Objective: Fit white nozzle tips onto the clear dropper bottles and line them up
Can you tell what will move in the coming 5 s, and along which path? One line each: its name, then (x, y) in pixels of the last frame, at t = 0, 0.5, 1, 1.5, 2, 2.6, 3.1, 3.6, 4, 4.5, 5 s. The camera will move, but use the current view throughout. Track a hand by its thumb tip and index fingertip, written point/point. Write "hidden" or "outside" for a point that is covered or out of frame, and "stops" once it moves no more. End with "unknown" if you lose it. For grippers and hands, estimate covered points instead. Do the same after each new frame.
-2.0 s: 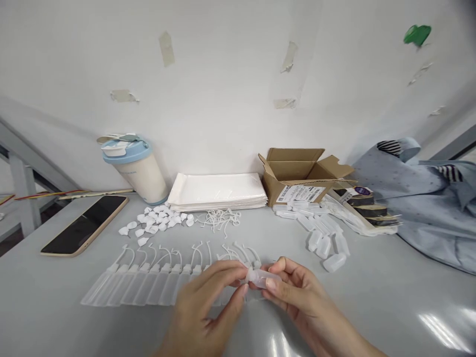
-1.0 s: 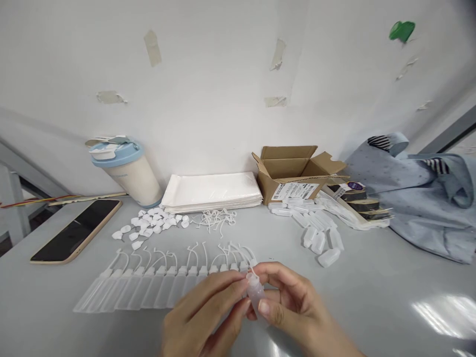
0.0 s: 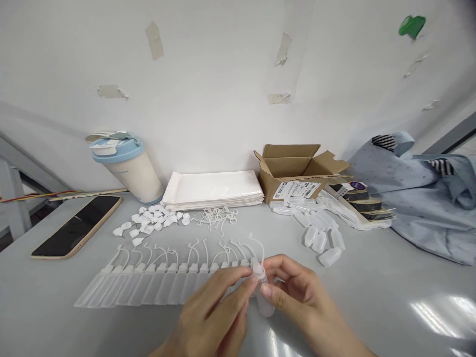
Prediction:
clear dropper bottle: (264, 295) (276, 264) (271, 275) (269, 277) (267, 276) (272, 276) (273, 275) (271, 272) stops
white nozzle tip with tether: (257, 260) (275, 237) (266, 249) (265, 251) stops
left hand: (234, 298)/(258, 284) (227, 289)/(242, 274) (227, 293)/(239, 278) (227, 291)/(242, 279) (229, 287)/(243, 275) (228, 285)/(243, 275) (228, 285)/(243, 276) (228, 285)/(242, 276) (229, 285)/(244, 276) (230, 284)/(244, 275) (232, 285)/(249, 278)
right hand: (260, 282)/(255, 276) (270, 250)/(271, 253) (264, 261)/(266, 269) (265, 263)/(263, 271) (265, 264)/(260, 266) (271, 267)/(259, 260) (272, 265)/(268, 262) (269, 274)/(261, 252) (272, 268)/(260, 256) (272, 265)/(264, 257) (274, 271)/(265, 261)

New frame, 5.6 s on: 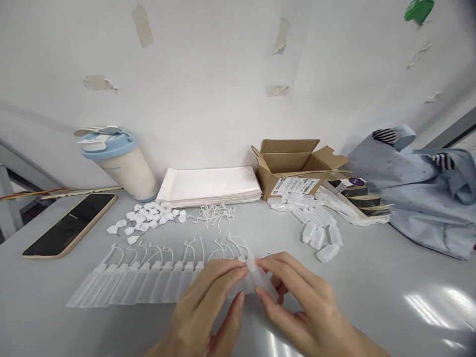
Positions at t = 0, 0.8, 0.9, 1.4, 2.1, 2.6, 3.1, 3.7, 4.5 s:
clear dropper bottle: (262, 283) (255, 289) (253, 296) (253, 302) (267, 264) (268, 269) (266, 275) stops
white nozzle tip with tether: (248, 255) (246, 274) (245, 281) (243, 282) (265, 238) (261, 247) stops
left hand: (233, 291)/(249, 273) (240, 287)/(242, 292) (243, 287)/(240, 288) (244, 292)/(246, 288) (229, 266)/(231, 252) (220, 258)/(225, 250) (219, 256)/(224, 254) (214, 254)/(221, 255) (214, 255)/(220, 256)
right hand: (263, 289)/(252, 267) (255, 303)/(249, 289) (252, 308)/(247, 294) (245, 323)/(254, 297) (267, 272)/(267, 257) (268, 265)/(263, 258) (267, 270)/(261, 267) (268, 265)/(263, 260) (283, 291)/(260, 249)

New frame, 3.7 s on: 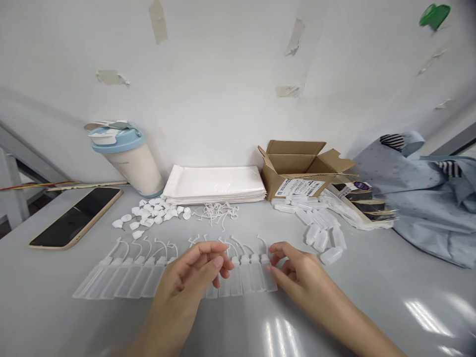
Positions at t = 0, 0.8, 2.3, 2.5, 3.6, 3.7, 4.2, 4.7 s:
white nozzle tip with tether: hidden hidden hidden hidden hidden hidden (214, 205) (198, 183)
left hand: (221, 251)/(227, 253) (220, 252)/(226, 253) (220, 253)/(226, 253) (220, 253)/(226, 253) (197, 222)/(201, 224) (196, 215)/(200, 218) (210, 209)/(209, 207) (194, 191)/(196, 194)
right hand: (271, 264)/(266, 259) (286, 291)/(264, 249) (277, 291)/(258, 252) (278, 293)/(259, 253) (305, 232)/(296, 220) (311, 228)/(301, 219) (329, 240)/(301, 230) (322, 236)/(299, 230)

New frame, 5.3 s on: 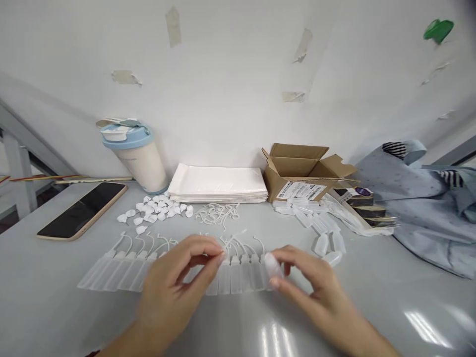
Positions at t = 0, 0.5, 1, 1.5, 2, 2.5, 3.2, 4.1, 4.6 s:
clear dropper bottle: (273, 269) (258, 304) (259, 293) (260, 289) (264, 294) (263, 292) (261, 303) (261, 292) (285, 252)
white nozzle tip with tether: (229, 244) (250, 288) (255, 283) (259, 274) (258, 263) (255, 270) (256, 273) (262, 264) (281, 227)
left hand: (218, 252)/(222, 258) (237, 300)/(253, 303) (230, 298)/(254, 297) (228, 295)/(261, 295) (250, 313)/(261, 279) (262, 314)/(265, 288) (248, 299)/(259, 277) (247, 300)/(259, 278) (242, 304)/(253, 276)
right hand: (272, 277)/(268, 268) (252, 322)/(247, 299) (258, 305)/(257, 273) (256, 305)/(251, 282) (267, 289)/(253, 278) (251, 323)/(258, 287) (267, 292)/(263, 273) (263, 301)/(267, 277) (283, 253)/(286, 244)

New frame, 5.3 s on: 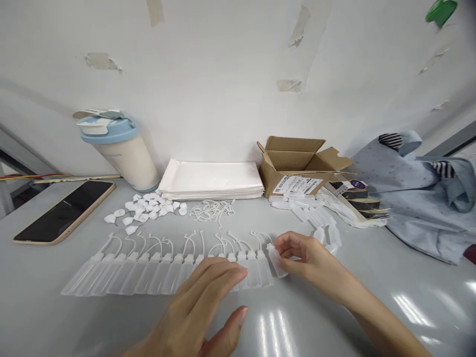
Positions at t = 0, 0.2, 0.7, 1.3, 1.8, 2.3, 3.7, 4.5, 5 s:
right hand: (277, 261)/(274, 253) (275, 259)/(274, 253) (276, 252)/(276, 247) (274, 261)/(272, 254) (278, 264)/(273, 260) (282, 276)/(270, 252) (284, 289)/(265, 249) (273, 291)/(263, 241) (272, 287)/(262, 242)

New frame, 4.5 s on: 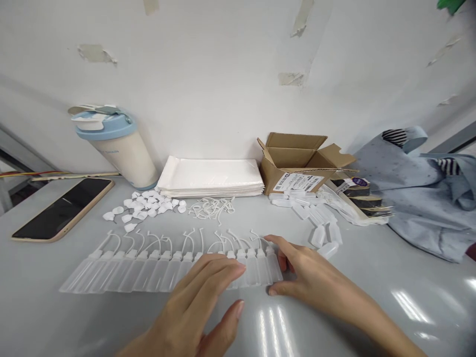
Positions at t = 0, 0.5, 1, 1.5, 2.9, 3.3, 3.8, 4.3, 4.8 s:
clear dropper bottle: (318, 236) (318, 236) (318, 236) (318, 236) hidden hidden (314, 238) (291, 234) (252, 283)
clear dropper bottle: (335, 233) (335, 233) (335, 233) hidden hidden hidden hidden (366, 245) (374, 252)
white nozzle tip with tether: hidden hidden hidden hidden hidden hidden (207, 218) (210, 233) (238, 270)
left hand: (228, 297)/(245, 273) (228, 296)/(246, 274) (207, 245)/(216, 228) (203, 236)/(206, 228) (189, 215)/(187, 196) (202, 227)/(207, 217) (205, 223)/(208, 209) (202, 230)/(201, 233) (229, 270)/(231, 280)
right hand: (273, 288)/(263, 239) (272, 285)/(262, 240) (293, 272)/(284, 224) (310, 237)/(305, 225) (316, 232)/(310, 225) (316, 234)/(308, 229) (322, 241)/(301, 228) (291, 237)/(285, 224) (263, 282)/(245, 263)

